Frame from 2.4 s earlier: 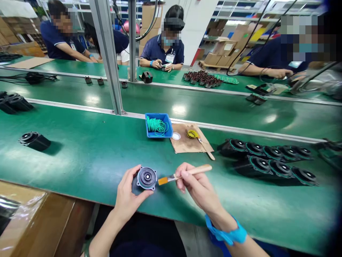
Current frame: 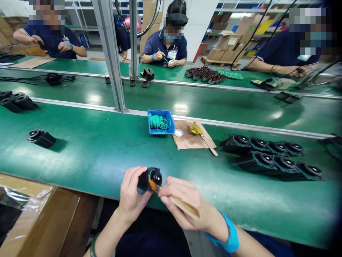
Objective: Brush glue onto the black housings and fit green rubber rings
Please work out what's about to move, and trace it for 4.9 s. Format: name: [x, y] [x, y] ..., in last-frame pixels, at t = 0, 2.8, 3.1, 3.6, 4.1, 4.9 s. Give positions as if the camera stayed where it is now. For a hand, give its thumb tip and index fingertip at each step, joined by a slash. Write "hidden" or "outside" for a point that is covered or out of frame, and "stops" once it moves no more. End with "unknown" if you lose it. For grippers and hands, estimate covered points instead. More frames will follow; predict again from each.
wooden-handled glue brush: [174, 200] [201, 146] [169, 124] [173, 123] [156, 165] [155, 185]
black housing: [150, 179] hidden [241, 156] stops
black housing: [41, 138] [47, 148] [108, 156] [128, 175] [135, 183] [141, 175]
black housing: hidden [57, 136] [110, 142] [133, 152] stops
green rubber ring: hidden hidden hidden [160, 131] [141, 176] [144, 174]
left hand: [149, 182]/[147, 170] [77, 141]/[67, 129] [124, 162]/[119, 140] [134, 176]/[125, 159] [146, 188]/[137, 170] [138, 183]/[135, 170]
right hand: [165, 197]/[162, 205] [188, 141]/[185, 140] [163, 125]/[162, 128] [164, 125]/[165, 128] [142, 179]/[150, 171] [154, 188]/[151, 195]

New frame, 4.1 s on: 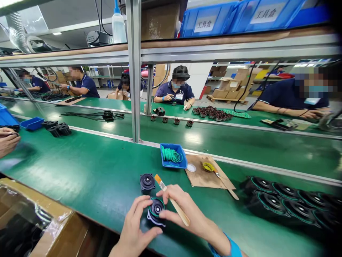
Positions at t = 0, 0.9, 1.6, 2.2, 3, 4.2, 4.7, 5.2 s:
wooden-handled glue brush: [172, 200] [171, 224] [198, 215] [189, 208] [195, 217] hidden hidden [188, 214]
black housing: [156, 211] [158, 210] [157, 213] [158, 215] [165, 226] hidden hidden [162, 222]
green rubber ring: [156, 210] [159, 207] [158, 212] [160, 213] [169, 225] hidden hidden [163, 222]
left hand: [160, 227]/[153, 203] [151, 220]/[149, 203] [162, 229]/[151, 201] [164, 234]/[153, 203] [173, 247]/[164, 213] unknown
right hand: [158, 213]/[166, 205] [169, 227]/[166, 236] [194, 207]/[186, 217] [181, 203]/[182, 226] [186, 214]/[185, 231] unknown

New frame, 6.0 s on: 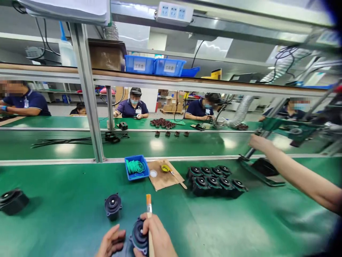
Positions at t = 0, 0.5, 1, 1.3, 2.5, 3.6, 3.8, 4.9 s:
wooden-handled glue brush: [150, 225] [237, 206] [224, 201] [167, 190] [147, 164] [144, 227] [147, 236] [153, 222]
black housing: [139, 237] [221, 207] [217, 205] stops
black housing: [113, 206] [113, 206] [113, 206] [115, 210] [125, 235] [125, 235] [125, 233] [126, 236]
green rubber ring: [141, 235] [223, 204] [221, 203] stops
right hand: [143, 250]/[144, 236] [218, 204]/[228, 206] [204, 203]/[212, 198] [159, 193]/[160, 194] [146, 165]/[144, 167] [133, 239]/[141, 238] [134, 241]/[141, 249] [150, 215]/[148, 231]

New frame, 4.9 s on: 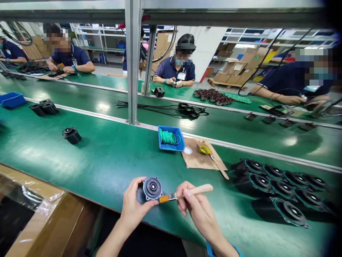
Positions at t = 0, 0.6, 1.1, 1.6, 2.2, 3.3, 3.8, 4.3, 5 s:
wooden-handled glue brush: [185, 193] [183, 184] [184, 184] [187, 206] [190, 202] [252, 195] hidden hidden [176, 134]
black housing: [152, 189] [152, 189] [158, 197] [163, 200] [156, 192] [254, 207] hidden hidden [276, 207]
black housing: [71, 136] [71, 136] [71, 136] [71, 136] [71, 136] [71, 136] [69, 139] [103, 149] [151, 183]
green rubber ring: [153, 188] [153, 188] [160, 197] [164, 198] [158, 191] hidden hidden hidden [277, 206]
left hand: [156, 199]/[146, 180] [156, 202]/[148, 180] [166, 210]/[155, 188] [168, 203]/[160, 189] [159, 204]/[150, 182] [163, 209]/[165, 190] [82, 145]/[67, 133] [105, 152]/[102, 143] [151, 190]/[149, 172]
right hand: [184, 188]/[177, 198] [177, 180]/[175, 195] [177, 181]/[176, 197] [178, 203]/[174, 213] [185, 199]/[182, 210] [249, 207]/[248, 201] unknown

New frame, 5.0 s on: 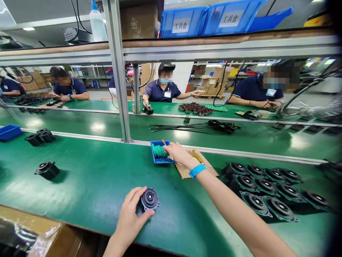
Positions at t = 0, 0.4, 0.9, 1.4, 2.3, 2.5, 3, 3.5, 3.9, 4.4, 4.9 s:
wooden-handled glue brush: [167, 148] [168, 147] [169, 149] [173, 149] [170, 198] [172, 206] [178, 209] [177, 195] [174, 192] [174, 187] [171, 197]
black housing: [149, 200] [149, 200] [149, 199] [149, 198] [149, 197] [149, 197] [150, 200] [149, 199] [149, 198] [152, 202] [154, 207]
green rubber ring: hidden hidden hidden [166, 154] [152, 200] [152, 200] [151, 199] [150, 199] [150, 198] [155, 204] [158, 208]
left hand: [150, 208]/[147, 189] [150, 209]/[147, 190] [150, 208]/[145, 189] [151, 209]/[144, 188] [151, 210]/[147, 204] [149, 208]/[150, 204] [151, 209]/[147, 203] [155, 209]/[144, 190] [154, 210]/[144, 191] [158, 217]/[142, 192] [161, 219]/[148, 197]
right hand: [171, 155]/[168, 154] [169, 149]/[167, 151] [167, 155]/[166, 153] [166, 153]/[168, 153] [158, 204]/[166, 205] [160, 206]/[166, 213] [166, 208]/[168, 212] [171, 191]/[169, 204] [167, 190]/[170, 207] [165, 186]/[168, 201] [161, 196]/[162, 210]

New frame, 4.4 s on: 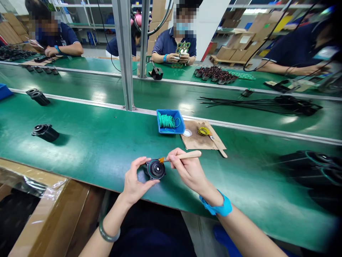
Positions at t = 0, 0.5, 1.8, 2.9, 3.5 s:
wooden-handled glue brush: [180, 156] [177, 165] [187, 166] [192, 190] [186, 182]
black housing: [155, 169] [158, 174] [155, 171] [165, 191] [174, 187]
green rubber ring: [156, 169] [160, 173] [156, 171] [166, 189] [173, 187]
left hand: [158, 180]/[144, 158] [162, 182]/[150, 164] [156, 181]/[140, 159] [163, 203]/[146, 175] [168, 198]/[158, 175]
right hand: [171, 154]/[171, 168] [166, 164]/[165, 176] [179, 165]/[172, 166] [173, 221]/[182, 197] [167, 207]/[182, 189]

